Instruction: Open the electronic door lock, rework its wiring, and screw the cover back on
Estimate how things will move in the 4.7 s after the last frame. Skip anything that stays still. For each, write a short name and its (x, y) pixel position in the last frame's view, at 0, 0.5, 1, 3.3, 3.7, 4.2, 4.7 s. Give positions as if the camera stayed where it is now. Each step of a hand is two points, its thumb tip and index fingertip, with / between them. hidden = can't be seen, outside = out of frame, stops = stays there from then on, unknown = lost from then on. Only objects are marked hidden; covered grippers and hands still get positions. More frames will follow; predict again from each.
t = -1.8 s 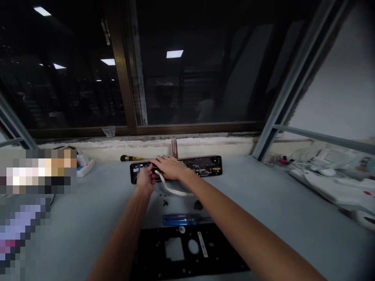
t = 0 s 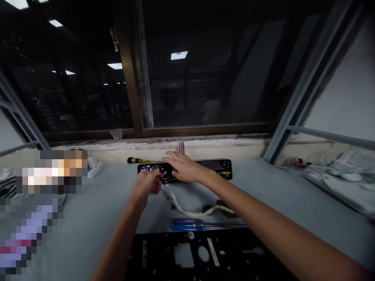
white sleeved cable with black ends: (195, 215) (201, 216) (205, 220) (197, 192) stops
blue-handled screwdriver: (200, 225) (200, 225) (200, 225) (201, 227) (206, 230) (215, 237) (204, 234)
small brass plate: (226, 209) (226, 209) (226, 209) (226, 209) (235, 209) (239, 210) (244, 211)
small round dark metal hub: (206, 209) (206, 209) (206, 209) (206, 209) (206, 209) (208, 213) (221, 214)
left hand: (160, 174)/(160, 180) (150, 200)/(144, 206) (153, 202)/(148, 207) (165, 246)/(176, 244) (194, 234)/(202, 229) (198, 243)/(204, 235) (189, 242)/(191, 235)
right hand: (174, 173)/(163, 163) (240, 210)/(230, 204) (224, 192)/(222, 197) (270, 220)/(256, 219) (231, 215)/(221, 209) (214, 215)/(205, 213) (229, 200)/(224, 203)

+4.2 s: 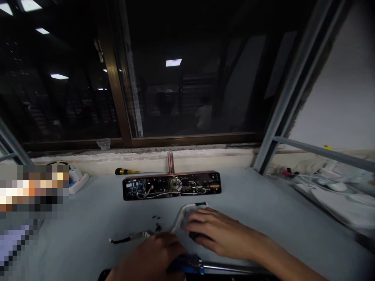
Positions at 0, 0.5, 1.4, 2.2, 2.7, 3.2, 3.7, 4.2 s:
white sleeved cable with black ends: (175, 229) (175, 229) (175, 229) (161, 238) (165, 246) (175, 246) stops
blue-handled screwdriver: (200, 266) (189, 263) (186, 254) (199, 260) stops
small brass plate: (227, 231) (231, 233) (234, 231) stops
small round dark metal hub: (195, 235) (209, 236) stops
left hand: (181, 276)/(188, 265) (171, 274)/(175, 264) (163, 257)/(174, 246) (147, 238)/(153, 234) (136, 248)/(142, 244) (137, 185)/(135, 189) (139, 185)/(138, 191) (140, 186)/(140, 191)
right hand: (199, 239)/(190, 237) (215, 223)/(210, 225) (253, 272)/(246, 264) (238, 231)/(233, 234) (200, 213)/(200, 219) (213, 198)/(207, 199) (219, 186)/(216, 178) (207, 192)/(219, 169)

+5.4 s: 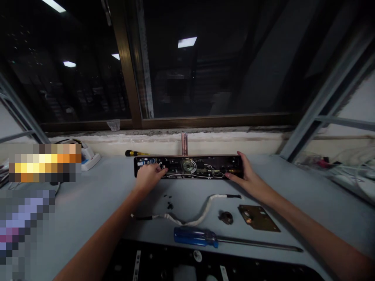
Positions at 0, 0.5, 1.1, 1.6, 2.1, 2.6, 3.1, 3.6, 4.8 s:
short thin grey wire: (162, 169) (162, 170) (146, 188) (137, 200) stops
left hand: (165, 169)/(159, 175) (164, 167)/(158, 176) (155, 191)/(146, 195) (149, 170)/(149, 173) (147, 167)/(149, 166) (151, 173)/(150, 173) (145, 173)/(150, 175) (154, 171)/(153, 173) (175, 172)/(173, 174)

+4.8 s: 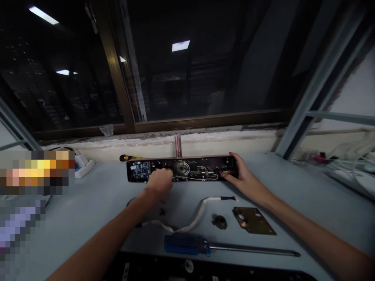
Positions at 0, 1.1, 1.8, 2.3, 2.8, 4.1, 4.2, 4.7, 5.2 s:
long thin white wire: (185, 178) (184, 180) (183, 181) (183, 181) (182, 182) (180, 185) (181, 186) (186, 195) (184, 196)
left hand: (169, 176)/(168, 178) (164, 176)/(162, 181) (130, 181)/(132, 182) (126, 186)/(129, 189) (147, 175)/(145, 179) (149, 178)/(146, 185) (149, 179)/(145, 186) (155, 190)/(148, 198) (155, 186)/(149, 196)

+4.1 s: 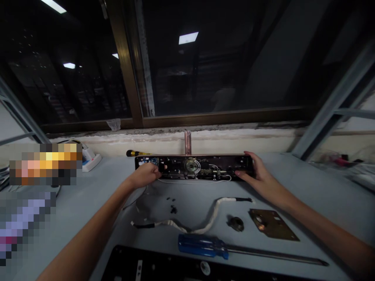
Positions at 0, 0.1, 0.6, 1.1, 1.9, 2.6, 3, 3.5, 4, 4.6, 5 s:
long thin white wire: (193, 183) (194, 184) (201, 193) (199, 195) (194, 188) stops
small cluster of black screws: (173, 210) (173, 210) (173, 210) (173, 210) (174, 207) hidden hidden (160, 208) stops
left hand: (158, 174)/(155, 181) (158, 175)/(154, 182) (166, 187)/(158, 194) (166, 182)/(159, 192) (177, 214)/(185, 214) (172, 208)/(174, 215) (164, 211)/(164, 219) (151, 178)/(154, 178) (139, 168)/(142, 168) stops
right hand: (237, 170)/(243, 153) (237, 170)/(243, 153) (238, 171)/(243, 153) (238, 170)/(244, 153) (238, 171)/(243, 153) (239, 171)/(244, 153) (239, 171)/(244, 153) (240, 169)/(244, 152) (242, 164)/(249, 148) (244, 170)/(238, 164) (244, 172)/(239, 166)

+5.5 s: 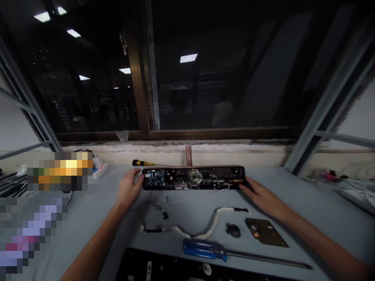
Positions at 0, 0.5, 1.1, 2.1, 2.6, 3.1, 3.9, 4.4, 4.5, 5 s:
long thin white wire: (196, 197) (196, 197) (196, 188) stops
left hand: (144, 175)/(144, 172) (164, 198)/(167, 201) (161, 184)/(166, 186) (162, 185)/(165, 187) (162, 185)/(165, 187) (160, 185)/(163, 184) stops

